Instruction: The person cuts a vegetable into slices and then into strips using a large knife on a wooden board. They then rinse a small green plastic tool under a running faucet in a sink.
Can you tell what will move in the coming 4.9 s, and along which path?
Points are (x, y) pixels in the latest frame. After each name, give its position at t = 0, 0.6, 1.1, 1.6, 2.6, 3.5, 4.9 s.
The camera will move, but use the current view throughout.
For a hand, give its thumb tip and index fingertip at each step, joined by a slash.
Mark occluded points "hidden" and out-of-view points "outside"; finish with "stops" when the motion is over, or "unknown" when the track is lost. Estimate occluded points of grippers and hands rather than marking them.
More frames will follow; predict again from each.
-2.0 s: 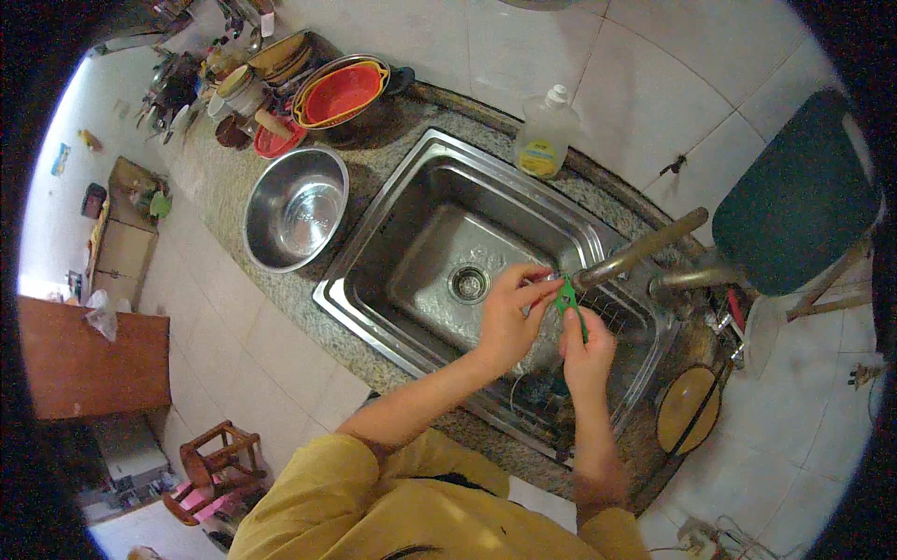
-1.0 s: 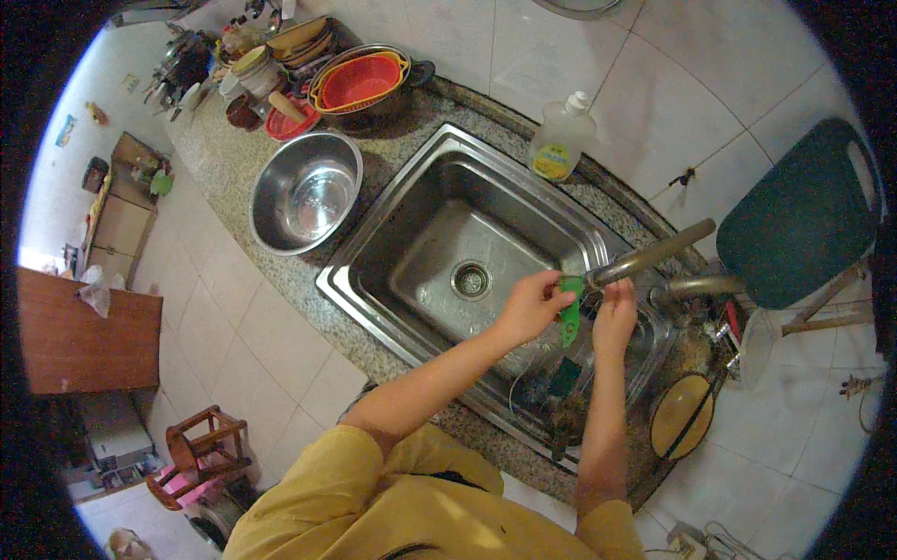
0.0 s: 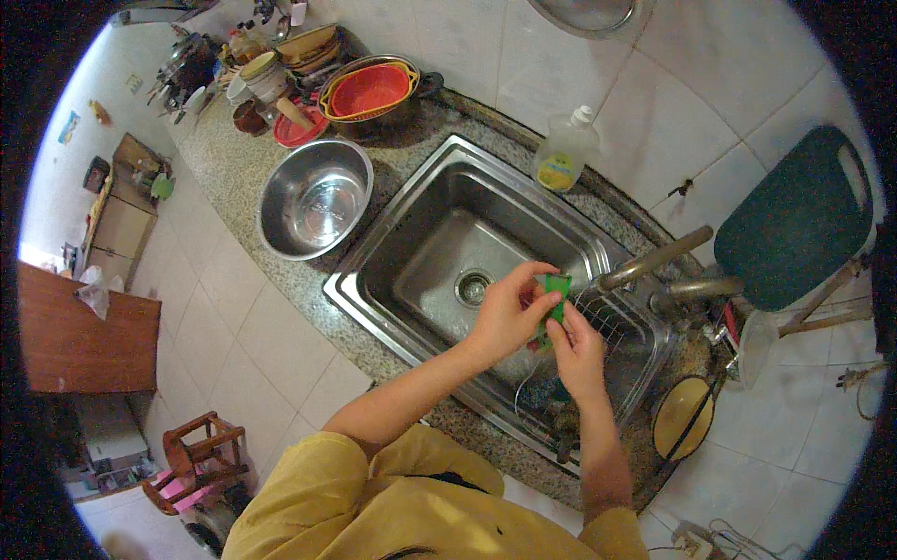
small green plastic peeler: (555, 301) (549, 299) (562, 299) (563, 302) (582, 307) (579, 299) (589, 300)
left hand: (558, 301)/(556, 275) (528, 272)/(536, 258) (527, 260)/(531, 251) (533, 280)/(543, 271) (576, 289)/(574, 292) (580, 275)/(569, 299) (576, 298)/(578, 298)
right hand: (549, 321)/(552, 297) (544, 316)/(553, 288) (562, 316)/(558, 292) (559, 328)/(565, 292) (599, 307)/(614, 282) (582, 311)/(587, 293) (587, 314)/(590, 298)

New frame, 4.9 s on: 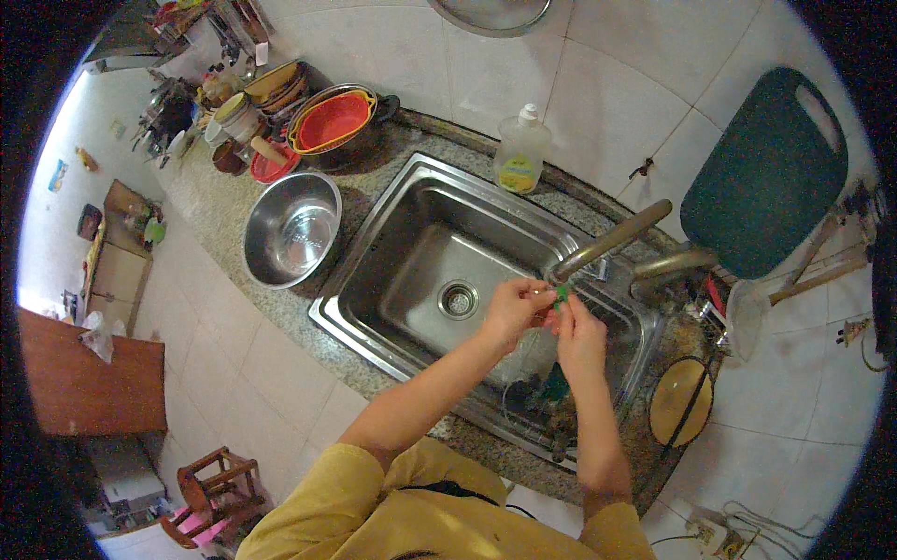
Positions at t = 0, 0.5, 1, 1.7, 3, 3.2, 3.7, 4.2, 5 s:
small green plastic peeler: (562, 295) (549, 300) (557, 305) (558, 287) (529, 301) (528, 294) (568, 285) (514, 271) (483, 301)
left hand: (549, 295)/(552, 295) (540, 297)/(548, 296) (542, 295)/(548, 293) (556, 297)/(561, 278) (520, 314)/(533, 309) (513, 306)/(527, 298) (552, 291)/(553, 296) (499, 288)/(509, 254) (459, 306)/(458, 281)
right hand: (561, 309)/(563, 293) (554, 315)/(553, 293) (570, 301)/(553, 304) (560, 303)/(549, 305) (541, 299)/(537, 287) (546, 291)/(539, 282) (582, 288)/(578, 281) (600, 274)/(589, 271) (487, 309)/(491, 313)

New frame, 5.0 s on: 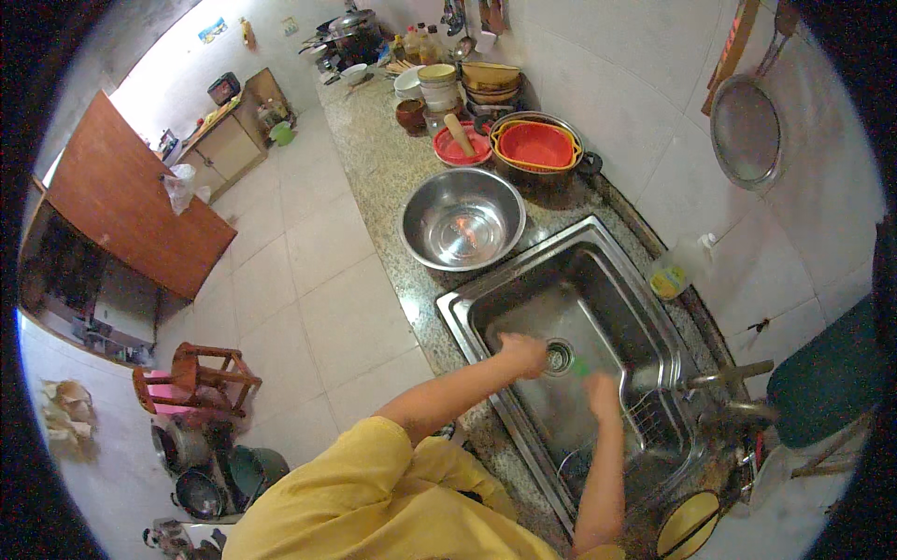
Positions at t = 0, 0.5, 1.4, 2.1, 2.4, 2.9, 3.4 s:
small green plastic peeler: (584, 371) (589, 397) (573, 349) (571, 308) (599, 275) (454, 162) (327, 135)
left hand: (571, 366)/(578, 344) (542, 364)/(555, 351) (489, 313)/(505, 308) (483, 301)/(498, 297) (440, 252)/(449, 246) (414, 228)/(420, 217) (315, 151)/(321, 153)
right hand: (584, 379)/(585, 384) (594, 392)/(600, 395) (606, 351)/(606, 349) (583, 310)/(581, 318) (594, 279)/(590, 272) (448, 170)/(447, 170) (322, 143)/(322, 145)

